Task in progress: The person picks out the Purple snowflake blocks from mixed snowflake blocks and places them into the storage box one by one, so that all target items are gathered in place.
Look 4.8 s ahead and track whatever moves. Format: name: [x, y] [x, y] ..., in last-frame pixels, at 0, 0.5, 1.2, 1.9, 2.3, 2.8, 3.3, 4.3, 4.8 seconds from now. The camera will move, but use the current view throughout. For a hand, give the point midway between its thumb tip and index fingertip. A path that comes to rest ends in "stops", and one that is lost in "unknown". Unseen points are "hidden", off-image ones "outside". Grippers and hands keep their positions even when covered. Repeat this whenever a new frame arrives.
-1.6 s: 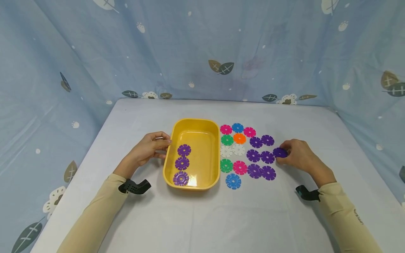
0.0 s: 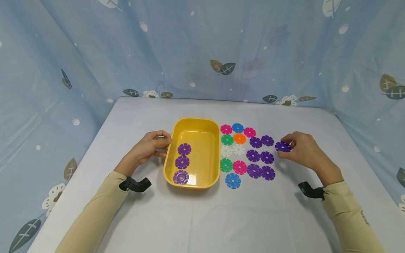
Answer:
purple snowflake block: [283, 147] [276, 145] [255, 142] [234, 139] [219, 137] [204, 137] [195, 133] [186, 132] [183, 137]
right hand: [280, 149] [273, 147] [252, 144] [229, 143] [214, 140] [198, 140] [189, 136] [182, 135] [180, 141]

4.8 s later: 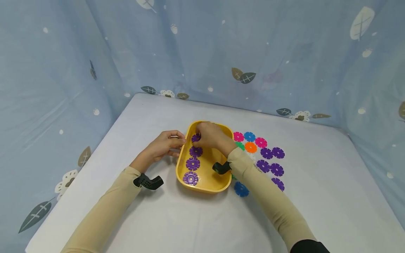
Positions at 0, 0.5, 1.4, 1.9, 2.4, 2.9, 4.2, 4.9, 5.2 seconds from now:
purple snowflake block: [278, 184] [278, 184] [278, 184] [278, 184] [278, 184] [278, 184] [278, 184] [292, 184] [289, 184]
right hand: [193, 142] [194, 143] [196, 126] [211, 123] [241, 125] [268, 132] [287, 183] [274, 187] [272, 187]

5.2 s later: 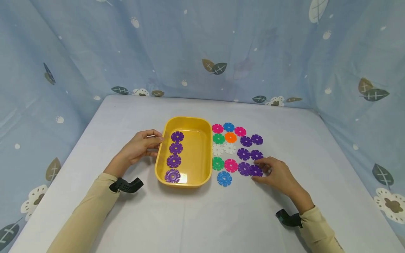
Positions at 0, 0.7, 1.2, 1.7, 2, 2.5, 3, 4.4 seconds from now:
purple snowflake block: [256, 171] [258, 173] [262, 174] [264, 174] [264, 171] [264, 169] [258, 163] [230, 141]
right hand: [253, 173] [254, 175] [258, 177] [259, 176] [259, 173] [259, 171] [253, 165] [223, 144]

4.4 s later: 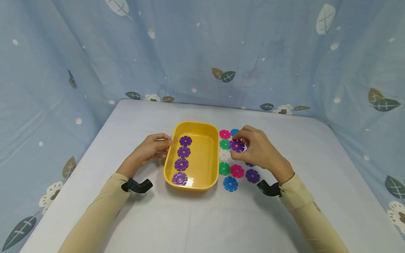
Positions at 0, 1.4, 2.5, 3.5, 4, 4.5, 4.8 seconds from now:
purple snowflake block: [237, 145] [195, 159] [193, 176] [194, 180] stops
right hand: [230, 148] [187, 163] [187, 181] [196, 164] [235, 153] [271, 148] [273, 148]

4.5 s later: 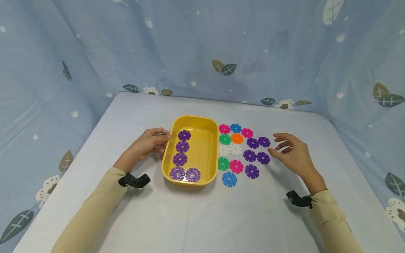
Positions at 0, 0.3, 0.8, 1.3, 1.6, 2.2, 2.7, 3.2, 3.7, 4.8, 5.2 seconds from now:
purple snowflake block: [264, 142] [264, 142] [264, 142] [263, 142] [262, 141] [263, 142] [264, 142] [268, 139] [264, 135] [231, 131] [216, 136]
right hand: [271, 144] [273, 143] [265, 141] [261, 142] [261, 143] [260, 143] [261, 145] [265, 141] [262, 137] [226, 134] [211, 138]

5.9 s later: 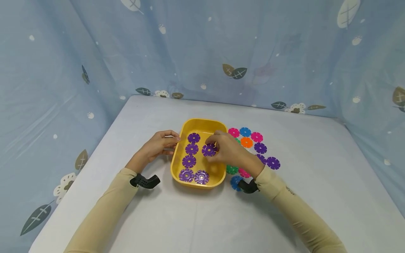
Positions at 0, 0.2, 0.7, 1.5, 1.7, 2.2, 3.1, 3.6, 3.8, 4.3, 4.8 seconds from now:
purple snowflake block: [209, 150] [208, 153] [205, 159] [203, 161] stops
right hand: [203, 153] [201, 156] [198, 162] [197, 164] [196, 164] [196, 164] [204, 150] [239, 138] [255, 137] [282, 146] [281, 163]

